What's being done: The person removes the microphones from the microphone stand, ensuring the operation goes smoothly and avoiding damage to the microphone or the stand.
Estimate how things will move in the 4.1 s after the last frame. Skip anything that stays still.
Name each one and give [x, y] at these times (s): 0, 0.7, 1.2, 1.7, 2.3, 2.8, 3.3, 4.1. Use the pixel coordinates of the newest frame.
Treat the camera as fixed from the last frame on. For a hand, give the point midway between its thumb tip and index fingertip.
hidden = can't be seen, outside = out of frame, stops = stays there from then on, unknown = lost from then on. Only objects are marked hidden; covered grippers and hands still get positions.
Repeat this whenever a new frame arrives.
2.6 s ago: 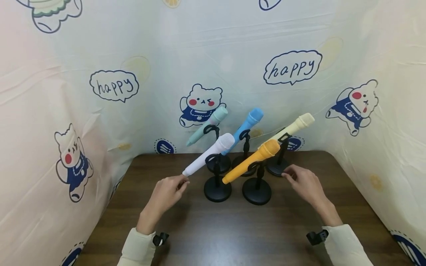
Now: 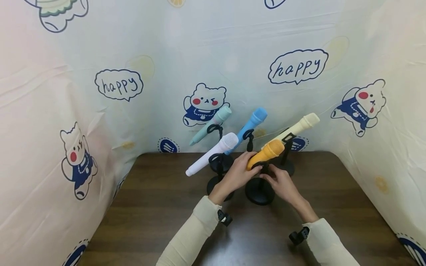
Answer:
orange microphone: [258, 160] [256, 163] [254, 167] [248, 172] [242, 180] [238, 184] stops
black microphone stand: [260, 185] [259, 189] [256, 195] [252, 201] [246, 208] stops
left hand: [254, 161] [253, 164] [250, 170] [244, 175] [238, 183] [235, 186] [238, 185] [234, 186]
right hand: [256, 174] [255, 177] [252, 182] [246, 188] [240, 196] [237, 200] stops

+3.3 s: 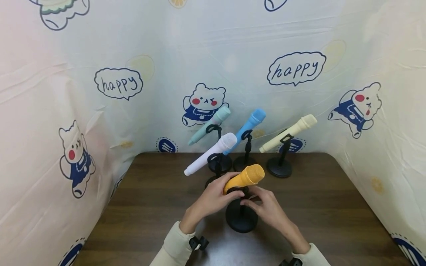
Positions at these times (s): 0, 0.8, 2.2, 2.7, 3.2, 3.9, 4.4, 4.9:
left hand: [236, 185] [232, 186] [232, 192] [230, 190] [229, 180] [228, 180] [229, 180] [229, 177]

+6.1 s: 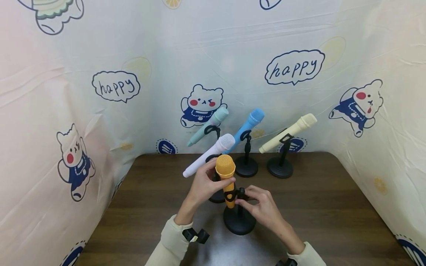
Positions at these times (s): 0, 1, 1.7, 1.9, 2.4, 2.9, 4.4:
orange microphone: [228, 183] [227, 177] [226, 172] [225, 170] [224, 167] [222, 166] [201, 155]
left hand: [225, 171] [224, 164] [223, 157] [222, 156] [220, 153] [218, 151] [192, 138]

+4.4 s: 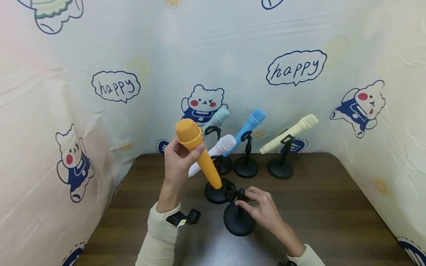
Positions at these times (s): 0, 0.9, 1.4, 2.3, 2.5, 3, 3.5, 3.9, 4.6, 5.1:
orange microphone: [202, 157] [166, 158] [153, 160] [146, 170] [145, 172] [143, 178] [141, 184] [140, 189] [139, 195] [137, 196]
left hand: [193, 139] [164, 136] [153, 137] [146, 147] [145, 151] [144, 158] [141, 165] [138, 171] [136, 180] [136, 183]

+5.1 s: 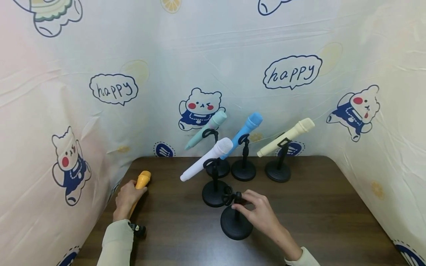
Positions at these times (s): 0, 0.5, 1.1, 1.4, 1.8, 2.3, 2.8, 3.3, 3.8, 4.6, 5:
black microphone stand: [237, 216] [237, 216] [237, 217] [237, 217] [237, 217] [237, 216] [237, 216] [237, 216] [237, 216] [239, 215] [249, 209]
left hand: [133, 186] [133, 186] [133, 187] [132, 187] [133, 184] [143, 169] [164, 166] [192, 176] [217, 189] [227, 194] [225, 188]
right hand: [227, 205] [227, 205] [227, 205] [226, 205] [226, 205] [226, 206] [226, 206] [227, 206] [229, 205] [232, 205] [244, 199]

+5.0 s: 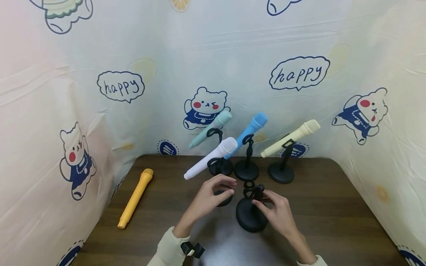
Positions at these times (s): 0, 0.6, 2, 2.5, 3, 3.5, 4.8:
black microphone stand: [253, 209] [276, 200] [322, 186] [333, 189] [340, 193] stops
left hand: [229, 187] [209, 170] [206, 158] [206, 158] [206, 158] [207, 158] [210, 158]
right hand: [247, 199] [274, 189] [323, 174] [335, 178] [343, 183] [346, 185] [325, 190]

